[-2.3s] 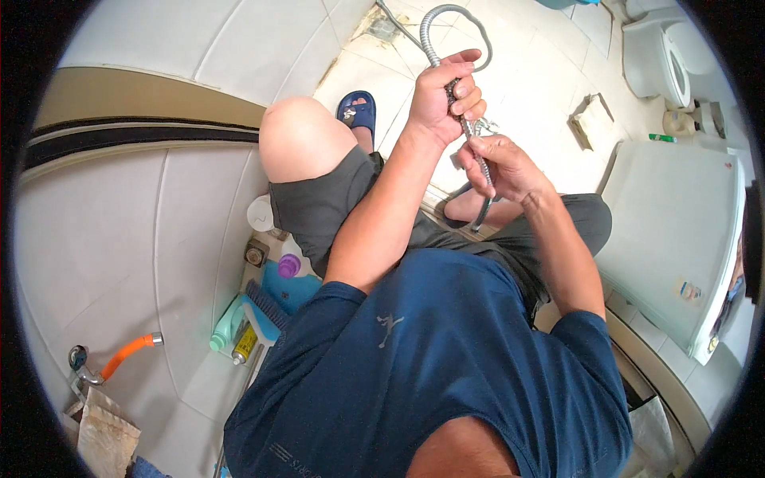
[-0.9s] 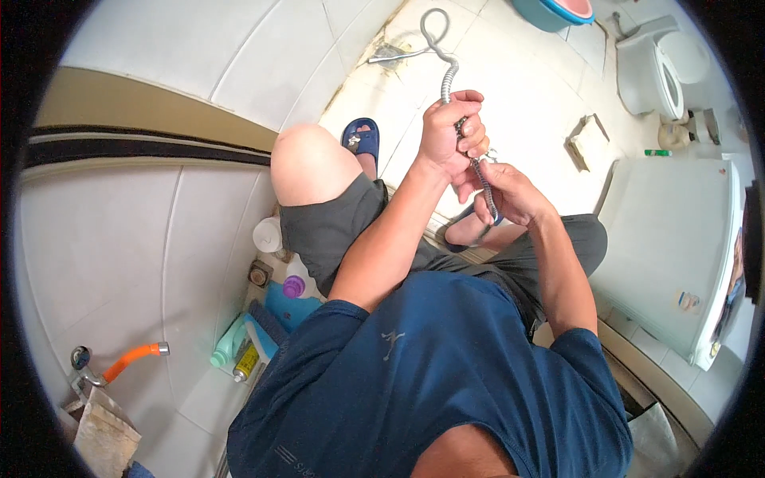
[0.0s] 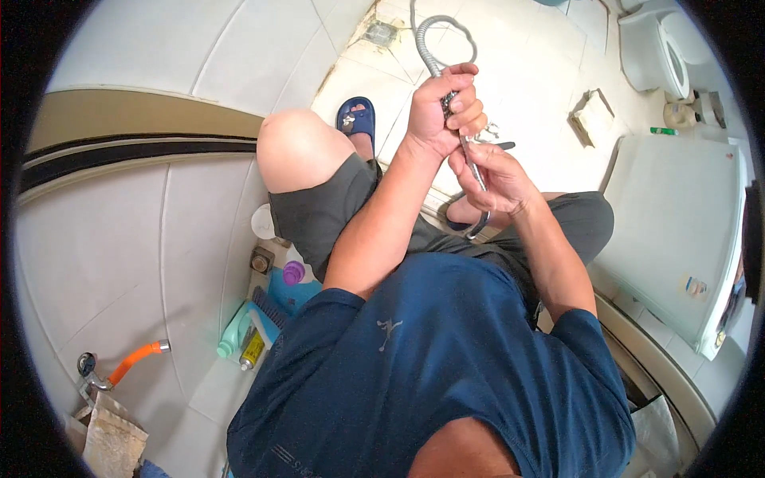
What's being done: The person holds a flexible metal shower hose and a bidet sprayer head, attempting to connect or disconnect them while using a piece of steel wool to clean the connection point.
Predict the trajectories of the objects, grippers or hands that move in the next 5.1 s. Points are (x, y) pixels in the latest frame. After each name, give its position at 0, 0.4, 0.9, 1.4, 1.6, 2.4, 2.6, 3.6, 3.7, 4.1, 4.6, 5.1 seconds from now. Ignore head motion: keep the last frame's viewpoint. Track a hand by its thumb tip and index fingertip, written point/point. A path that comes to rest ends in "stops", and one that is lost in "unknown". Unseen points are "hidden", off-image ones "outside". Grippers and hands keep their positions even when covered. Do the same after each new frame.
flexible metal shower hose: (428, 57) (433, 63) (444, 65) (463, 70) (472, 79) (495, 100) (488, 101) (485, 111) (485, 110) (483, 102) (473, 100) (475, 123)
steel wool scrubber: (448, 103) (457, 99) (468, 112) (472, 114) (481, 119) (469, 110) (457, 97) (462, 105) (460, 105) (459, 108) (467, 111) (477, 114)
left hand: (463, 76)/(475, 69) (466, 75)/(470, 69) (466, 71)/(486, 70) (462, 78)/(491, 79) (475, 107)/(488, 105) (463, 103)/(475, 89) (445, 88)/(455, 76) (445, 91)/(468, 90) (442, 91)/(468, 88) (442, 90)/(470, 87) (448, 89)/(481, 91) (465, 87)/(491, 97)
right hand: (480, 137)/(457, 169) (469, 141)/(472, 146) (461, 132)/(479, 109) (482, 134)/(491, 114) (486, 134)/(496, 112) (488, 139)/(489, 113) (493, 136)/(497, 108) (495, 136)/(487, 111) (495, 136)/(485, 112) (491, 137)/(485, 116) (480, 139)/(481, 126) (480, 139)/(475, 127)

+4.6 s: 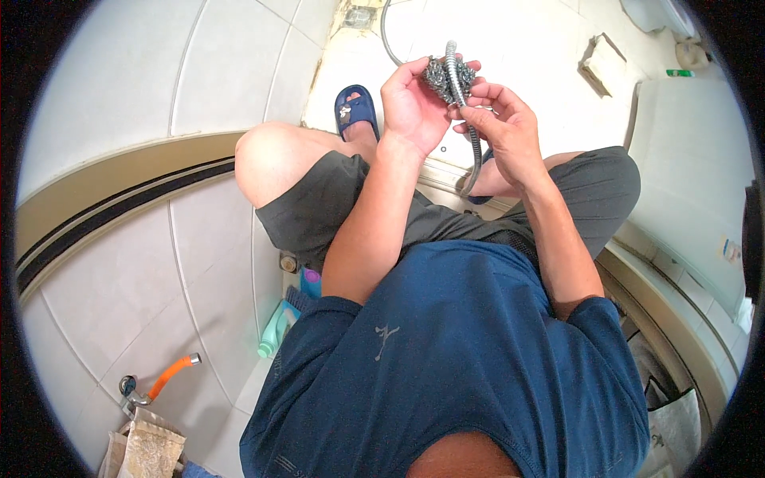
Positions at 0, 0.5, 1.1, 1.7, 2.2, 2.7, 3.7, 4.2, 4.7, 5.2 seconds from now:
flexible metal shower hose: (452, 66) (460, 90) (455, 101) (434, 71) (428, 69) (437, 78) (404, 25) (409, 35) (406, 37) (418, 31)
steel wool scrubber: (449, 79) (461, 80) (443, 75) (382, 39) (392, 35) (418, 46) hidden hidden (413, 87) (402, 56)
left hand: (421, 60)/(460, 54) (438, 54)/(473, 58) (444, 40)/(456, 54) (372, 14)/(387, 27) (381, 5)/(391, 26) (417, 18)/(424, 31) (433, 6)/(433, 37) (435, 28)/(430, 48) (419, 51)/(411, 73) (435, 52)/(423, 65)
right hand: (467, 107)/(468, 93) (469, 107)/(462, 94) (480, 92)/(459, 116) (492, 38)/(437, 88) (478, 58)/(428, 93) (465, 98)/(465, 103) (464, 112)/(474, 112) (470, 110)/(490, 112) (436, 127)/(429, 144) (469, 81)/(470, 68)

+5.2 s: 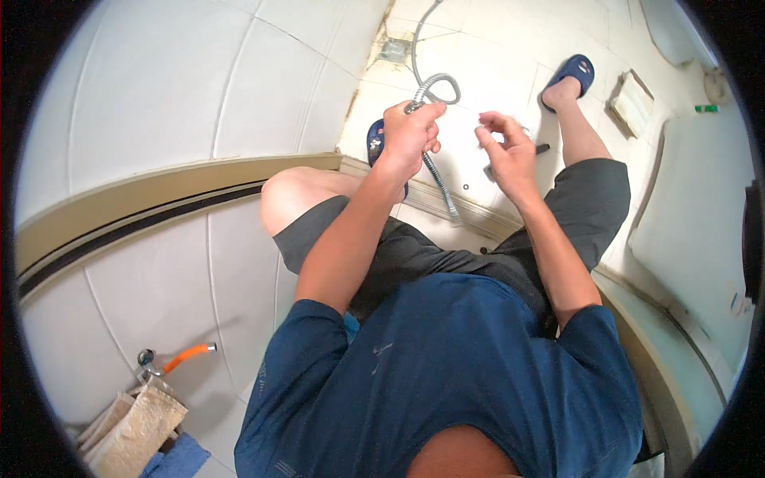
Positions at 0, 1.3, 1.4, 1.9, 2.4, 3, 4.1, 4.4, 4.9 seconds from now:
flexible metal shower hose: (428, 84) (424, 97) (425, 102) (424, 103) (431, 96) (425, 100) (432, 89) (431, 96) (439, 92)
left hand: (443, 105)/(431, 118) (425, 128)/(407, 132) (425, 130)/(408, 132) (426, 134)/(414, 134) (413, 116)/(420, 106) (407, 109)/(413, 99) (409, 114)/(419, 110) (415, 123)/(426, 119) (415, 112)/(418, 111)
right hand: (476, 132)/(479, 118) (432, 91)/(445, 84) (431, 88)/(454, 91) (436, 103)/(434, 89) (424, 104)/(434, 100) (419, 82)/(450, 117) (418, 92)/(426, 78) (439, 97)/(434, 80) (424, 99)/(437, 90)

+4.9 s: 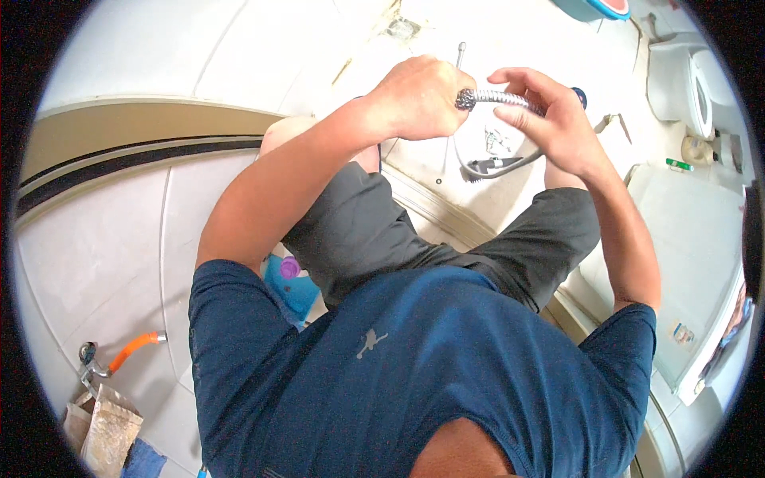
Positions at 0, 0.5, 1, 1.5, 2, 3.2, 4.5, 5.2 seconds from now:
flexible metal shower hose: (497, 97) (489, 96) (469, 10) (423, 74) (440, 72) (463, 102) (500, 75) (527, 69)
steel wool scrubber: (464, 99) (462, 102) (448, 65) (405, 15) (435, 32) (457, 69) (491, 78) (500, 99)
left hand: (458, 105)/(460, 104) (456, 102)/(465, 94) (477, 44)/(484, 42) outside (453, 2)/(453, 7) (476, 38)/(489, 45) (495, 37)/(547, 49) (504, 50)/(547, 80)
right hand: (495, 101)/(500, 95) (507, 89)/(506, 109) (462, 106)/(435, 122) (462, 167)/(452, 192) (475, 141)/(452, 148) (480, 125)/(459, 141) (498, 142)/(469, 160) (484, 143)/(469, 140)

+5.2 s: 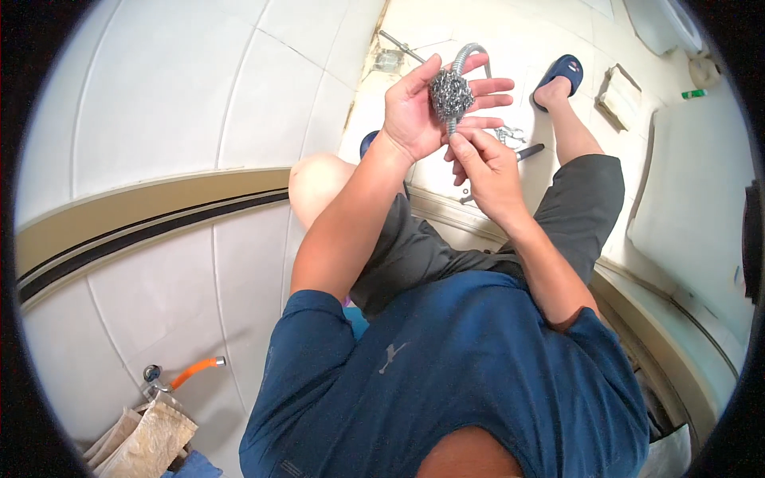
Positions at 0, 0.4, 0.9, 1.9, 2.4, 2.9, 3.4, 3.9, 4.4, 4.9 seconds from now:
flexible metal shower hose: (463, 56) (481, 58) (498, 69) (480, 76) (484, 95) (489, 100) (495, 86) (481, 84) (461, 101) (459, 101)
steel wool scrubber: (451, 94) (464, 96) (452, 85) (449, 83) (486, 105) (515, 110) (536, 106) (553, 115) (485, 90) (490, 97)
left hand: (428, 51)/(490, 58) (452, 76)/(488, 81) (429, 63)/(479, 65) (439, 61)/(453, 80) (465, 84)/(484, 121) (470, 99)/(482, 114) (469, 104)/(475, 86) (459, 93)/(455, 75) (479, 102)/(479, 87) (467, 107)/(464, 72)
right hand: (455, 139)/(445, 141) (471, 128)/(472, 121) (507, 107)/(490, 104) (473, 128)/(473, 114) (473, 131)/(484, 117) (510, 103)/(509, 96) (539, 99)/(541, 87) (561, 98)/(557, 91) (479, 95)/(489, 59) (484, 110)/(474, 79)

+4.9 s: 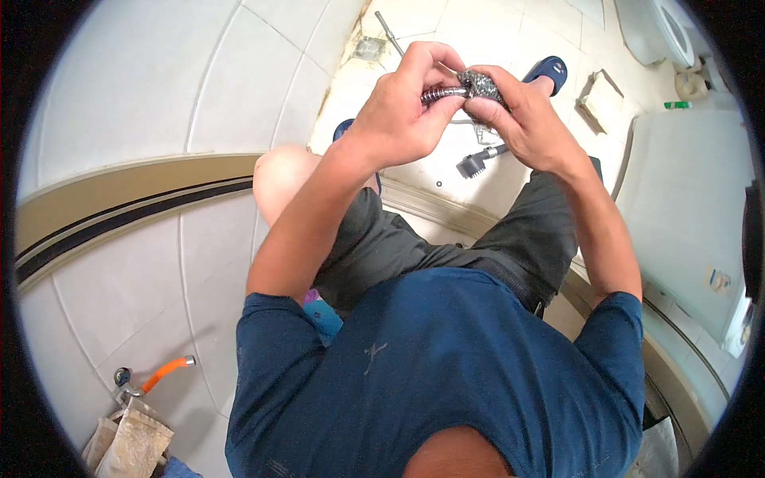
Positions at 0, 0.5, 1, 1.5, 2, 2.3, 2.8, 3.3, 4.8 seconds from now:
flexible metal shower hose: (447, 92) (465, 87) (484, 84) (513, 79) (494, 99) (474, 82) (452, 86) (452, 91) (440, 102)
steel wool scrubber: (480, 91) (492, 102) (527, 89) (547, 83) (534, 108) (517, 105) (470, 86) (475, 89) (479, 115)
left hand: (455, 99)/(455, 63) (460, 96)/(472, 75) (444, 83)/(431, 94) (452, 71)/(437, 109) (437, 94)/(456, 80) (424, 71)/(458, 60) (444, 76)/(435, 72) (456, 74)/(436, 105) (410, 93)/(396, 109)
right hand: (473, 104)/(465, 71) (482, 97)/(469, 112) (516, 110)/(519, 78) (538, 92)/(548, 71) (527, 111)/(516, 113) (511, 105)/(509, 134) (475, 104)/(481, 84) (476, 93)/(484, 78) (465, 137)/(486, 105)

